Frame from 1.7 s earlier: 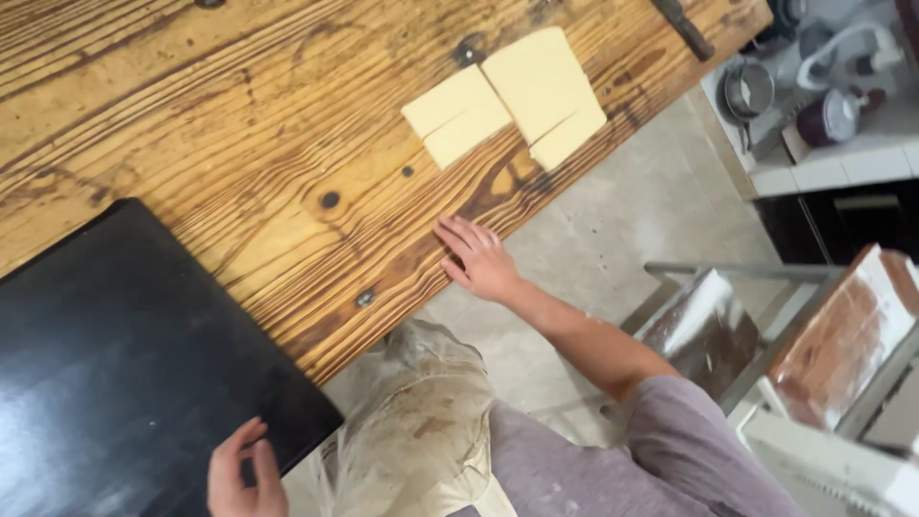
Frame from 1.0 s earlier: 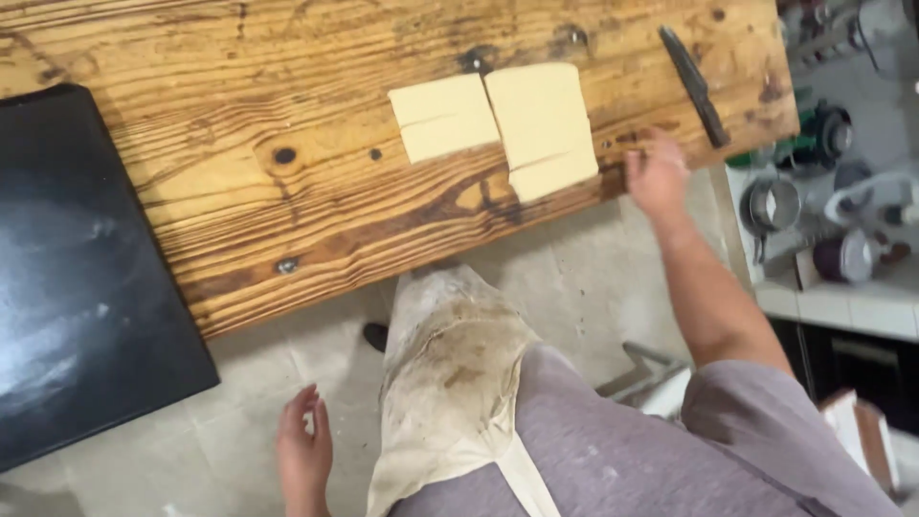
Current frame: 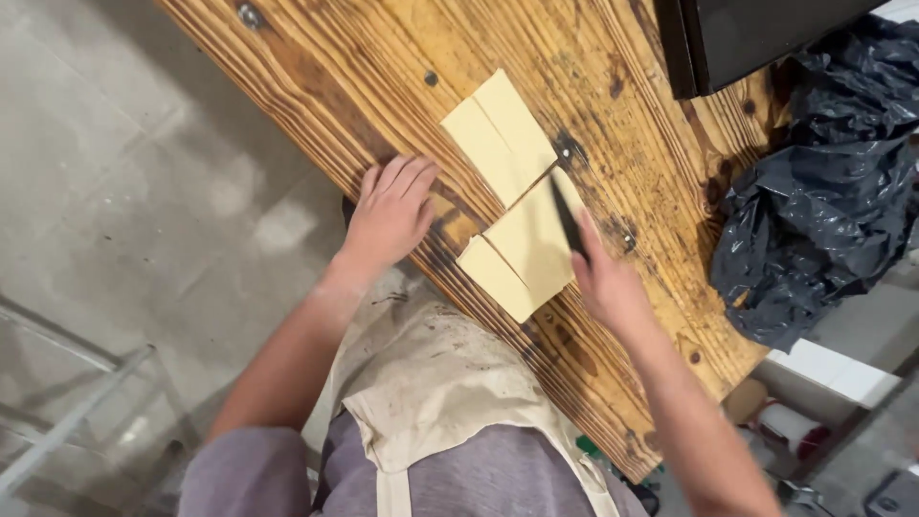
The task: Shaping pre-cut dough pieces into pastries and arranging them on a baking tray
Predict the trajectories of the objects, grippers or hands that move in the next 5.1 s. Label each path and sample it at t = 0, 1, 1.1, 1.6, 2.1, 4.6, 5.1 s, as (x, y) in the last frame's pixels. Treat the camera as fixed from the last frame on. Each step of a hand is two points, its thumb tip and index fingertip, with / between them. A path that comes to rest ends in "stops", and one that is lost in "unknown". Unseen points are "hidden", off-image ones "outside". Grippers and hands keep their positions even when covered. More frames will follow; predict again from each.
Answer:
black-handled knife: (569, 223) (537, 124) (541, 137) (524, 290) (541, 290) (647, 248) (647, 248)
slit dough strip: (517, 121) (517, 121) (517, 121) (517, 121) (517, 121) (500, 110) (503, 109)
left hand: (431, 205)/(436, 171) (506, 146)/(512, 99) (511, 148)/(516, 101) (463, 279)/(483, 249) (480, 289)/(499, 257) unknown
right hand: (565, 261)/(572, 213) (603, 167)/(548, 124) (609, 186)/(556, 141) (582, 340)/(541, 297) (606, 344)/(563, 303) (534, 133)/(566, 117) (543, 130)/(554, 127)

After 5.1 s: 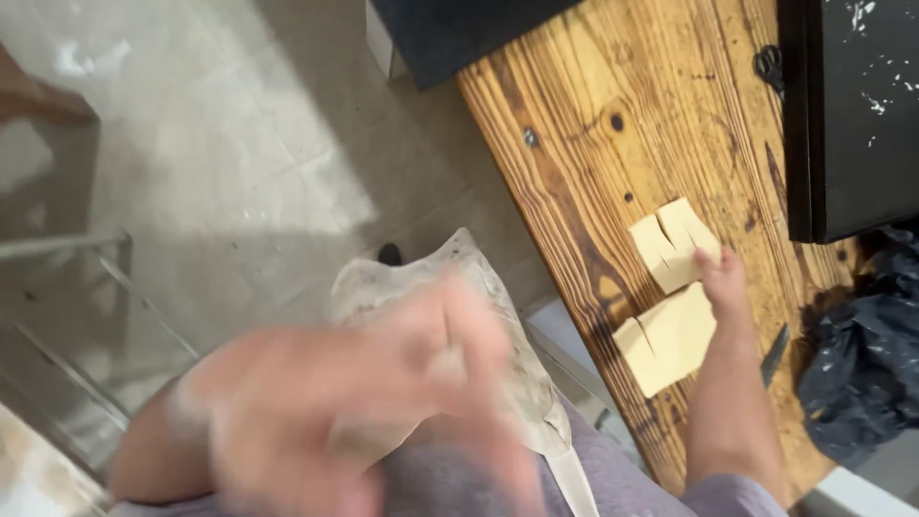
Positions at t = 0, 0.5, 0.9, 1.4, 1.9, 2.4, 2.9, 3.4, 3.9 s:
slit dough strip: (691, 234) (619, 111) (489, 12) outside outside outside outside outside outside
left hand: (355, 503)/(512, 426) (545, 38)/(552, 31) outside outside outside outside outside outside outside
right hand: (699, 250)/(703, 249) (653, 113)/(672, 91) (518, 12)/(524, 13) outside outside outside outside outside outside

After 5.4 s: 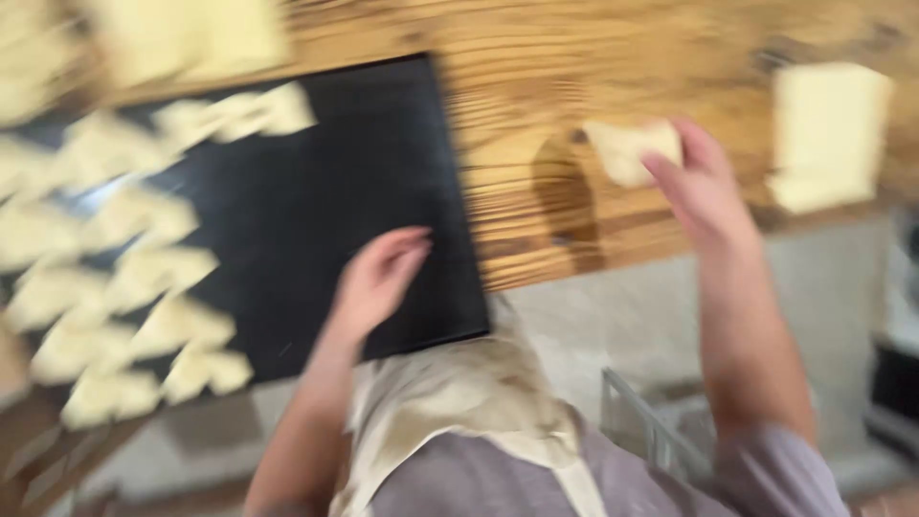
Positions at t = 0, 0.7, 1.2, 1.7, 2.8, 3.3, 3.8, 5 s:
slit dough strip: (632, 149) (332, 310) (294, 350) (297, 332) (276, 159) stops
slit dough strip: (821, 190) (821, 190) (821, 190) (821, 190) (821, 190) (821, 190) (815, 198) (384, 328)
left hand: (418, 255)/(424, 236) (288, 338)/(278, 303) (225, 394)/(216, 336) (223, 362)/(218, 342) (194, 187)/(176, 160) unknown
right hand: (643, 156)/(647, 126) (347, 297)/(368, 290) (306, 367)/(297, 308) (292, 339)/(280, 304) (356, 168)/(347, 148) (797, 210)/(808, 216) (850, 187)/(864, 190) (408, 321)/(419, 305)

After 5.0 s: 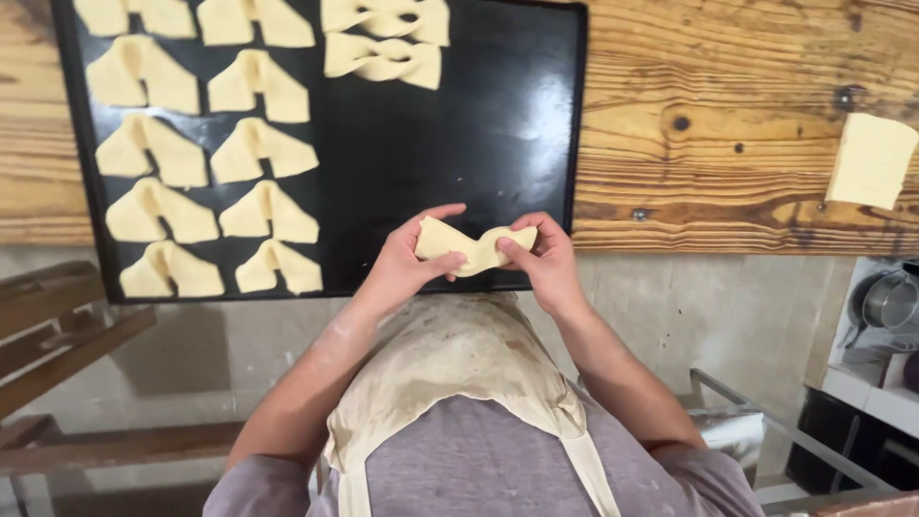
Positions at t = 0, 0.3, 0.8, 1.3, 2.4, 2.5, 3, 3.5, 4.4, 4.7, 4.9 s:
slit dough strip: (477, 247) (436, 258) (413, 271) (375, 239) (385, 108) stops
slit dough strip: (866, 190) (866, 190) (866, 190) (866, 190) (866, 190) (866, 190) (866, 190) (855, 194) (597, 228) (508, 257) (460, 264)
left hand: (465, 261)/(458, 208) (422, 261)/(414, 221) (402, 270)/(415, 230) (349, 238)/(353, 210) (330, 117)/(333, 89) (331, 123)/(338, 95) unknown
right hand: (504, 243)/(514, 231) (477, 255)/(486, 245) (424, 276)/(431, 222) (427, 249)/(414, 222) (428, 116)/(423, 95) (440, 121)/(433, 102) (815, 201)/(844, 203) (891, 187)/(899, 200) (627, 227)/(623, 211) (562, 271)/(546, 224) (495, 282)/(479, 217)

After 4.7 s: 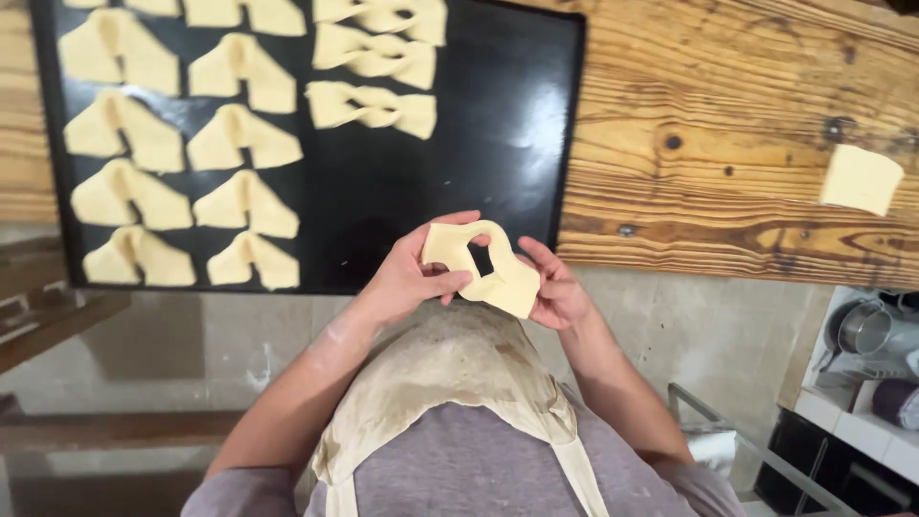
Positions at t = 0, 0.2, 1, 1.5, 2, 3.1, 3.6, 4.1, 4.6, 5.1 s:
slit dough strip: (481, 266) (430, 271) (360, 253) (369, 205) (377, 154) stops
slit dough strip: (857, 195) (857, 195) (857, 195) hidden hidden (860, 197) (904, 186) (637, 259) (404, 299) (402, 314)
slit dough strip: (866, 164) (866, 164) (866, 164) (866, 164) (866, 164) (866, 164) (877, 152) (695, 211) stops
left hand: (472, 280)/(473, 213) (418, 288)/(416, 222) (329, 245)/(342, 223) (318, 200)/(314, 176) (325, 158)/(325, 153) (432, 268)/(429, 252) (540, 243)/(543, 230) (506, 225)/(541, 209) (398, 322)/(387, 261) (388, 336)/(391, 276)
right hand: (535, 284)/(522, 235) (466, 291)/(454, 223) (395, 272)/(386, 232) (423, 192)/(424, 179) (420, 168)/(419, 147) (884, 196)/(885, 198) (914, 184)/(915, 182) (664, 236)/(675, 214) (439, 292)/(444, 274) (438, 298)/(446, 289)

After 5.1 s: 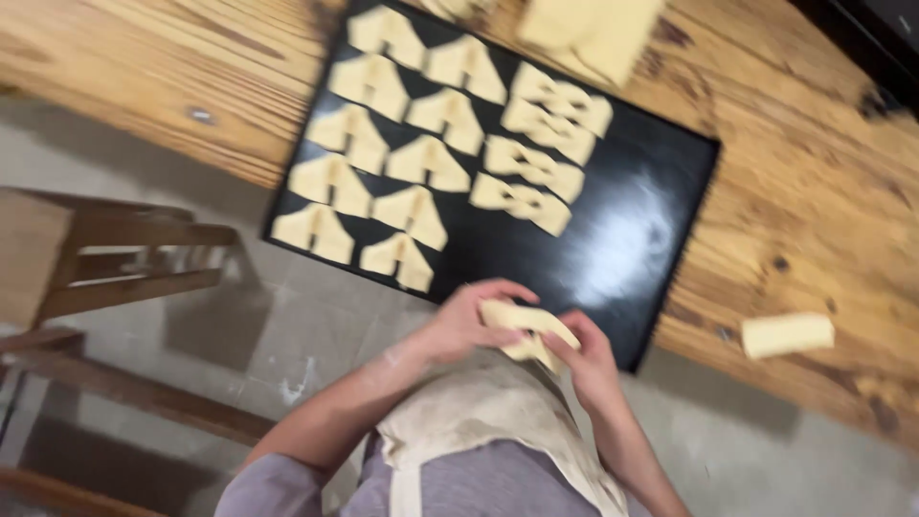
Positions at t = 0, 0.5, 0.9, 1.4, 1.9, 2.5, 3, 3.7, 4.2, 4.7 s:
slit dough strip: (528, 330) (548, 361) (534, 344) (540, 328) (527, 317) (508, 291) (508, 238) stops
slit dough strip: (787, 335) (787, 335) (787, 335) (787, 335) (787, 335) (787, 335) (787, 335) (769, 332) (619, 337) (540, 311)
left hand: (520, 342)/(530, 294) (527, 365)/(553, 316) (515, 337)/(530, 302) (500, 342)/(539, 324) (511, 314)/(535, 302) (481, 276)/(485, 261) (468, 222)/(468, 208) (510, 259)/(514, 248) (608, 303)/(634, 293) (539, 329)/(554, 277)
right hand: (544, 335)/(552, 329) (600, 391)/(573, 326) (566, 373)/(568, 317) (528, 342)/(546, 289) (517, 316)/(518, 270) (545, 312)/(558, 298) (555, 248)/(567, 243) (794, 323)/(832, 322) (640, 354)/(661, 347) (592, 327)/(578, 330)

